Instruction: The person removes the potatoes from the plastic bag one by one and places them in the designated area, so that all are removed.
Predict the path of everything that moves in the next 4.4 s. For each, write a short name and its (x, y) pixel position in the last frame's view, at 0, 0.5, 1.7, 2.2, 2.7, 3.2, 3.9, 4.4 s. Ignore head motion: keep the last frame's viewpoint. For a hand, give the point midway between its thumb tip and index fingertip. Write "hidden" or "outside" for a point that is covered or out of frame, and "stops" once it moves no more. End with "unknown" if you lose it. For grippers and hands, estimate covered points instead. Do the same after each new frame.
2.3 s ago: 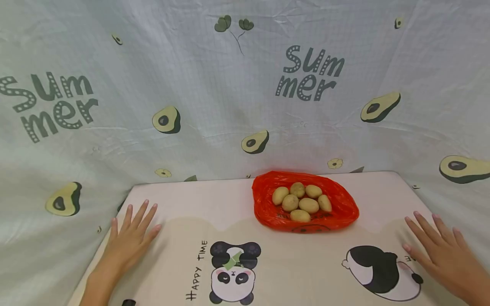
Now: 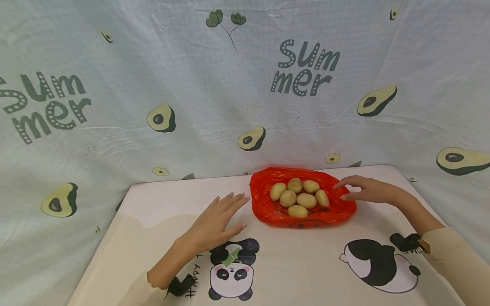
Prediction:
small yellow potato: (298, 212) (298, 212) (298, 212) (298, 212) (298, 212) (299, 210) (298, 207) (299, 190)
left hand: (244, 212) (260, 214) (290, 206) (293, 212) (296, 214) (298, 216) (298, 210) (297, 192)

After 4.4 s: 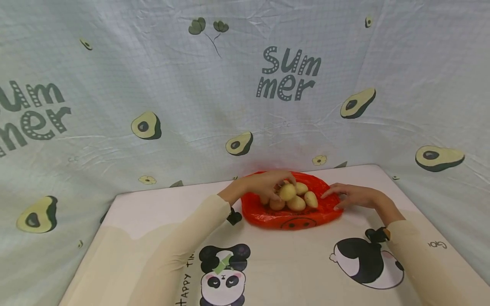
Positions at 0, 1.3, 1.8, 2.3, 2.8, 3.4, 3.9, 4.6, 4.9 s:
small yellow potato: (287, 192) (270, 197) (250, 198) (234, 201) (228, 202) (226, 201) (220, 201) (210, 200) (206, 201)
left hand: (285, 194) (272, 200) (253, 200) (238, 202) (232, 204) (229, 203) (223, 203) (214, 202) (211, 202)
right hand: (324, 204) (324, 197) (325, 193) (324, 200) stops

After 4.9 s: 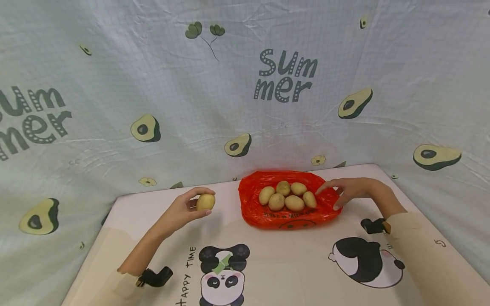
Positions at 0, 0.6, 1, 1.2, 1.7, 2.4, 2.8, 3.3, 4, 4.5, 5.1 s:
small yellow potato: (205, 202) (195, 201) (186, 203) (182, 204) (167, 205) (156, 210) (151, 209) (149, 207) (146, 200) (149, 202) (154, 203)
left hand: (210, 203) (200, 202) (189, 205) (186, 205) (171, 205) (160, 208) (154, 208) (150, 206) (148, 199) (152, 200) (156, 202)

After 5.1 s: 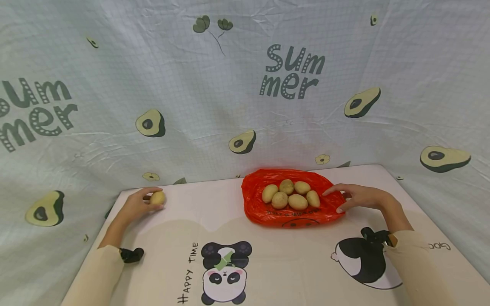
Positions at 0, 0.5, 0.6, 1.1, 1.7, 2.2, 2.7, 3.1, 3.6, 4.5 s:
left hand: (159, 198) (167, 197) (168, 197) (167, 197) (166, 187) (184, 184) (200, 187) (210, 188) (223, 189) (243, 193)

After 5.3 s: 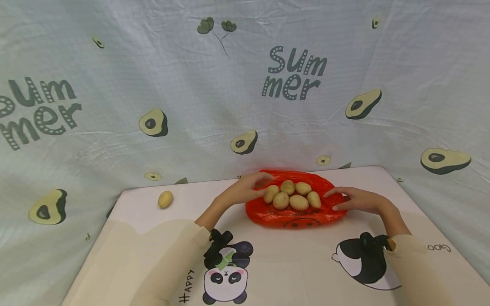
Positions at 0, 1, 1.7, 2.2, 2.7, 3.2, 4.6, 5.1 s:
oblong yellow potato: (271, 194) (271, 194) (271, 194) (271, 194) (271, 192) (271, 192) (264, 187) (261, 190)
left hand: (268, 186) (268, 182) (268, 188) (272, 194) (272, 195) (271, 195) (267, 191) (264, 194)
right hand: (325, 204) (326, 196) (326, 193) (325, 194) (322, 194) (322, 193) stops

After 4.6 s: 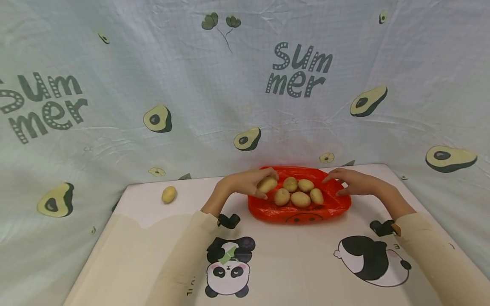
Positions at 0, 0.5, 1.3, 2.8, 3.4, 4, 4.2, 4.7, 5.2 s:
oblong yellow potato: (266, 184) (263, 187) (250, 188) (222, 186) (221, 187) (213, 187) (211, 187) (204, 188) (199, 187)
left hand: (269, 189) (266, 192) (253, 191) (226, 187) (224, 187) (216, 183) (216, 186) (211, 186) (206, 186)

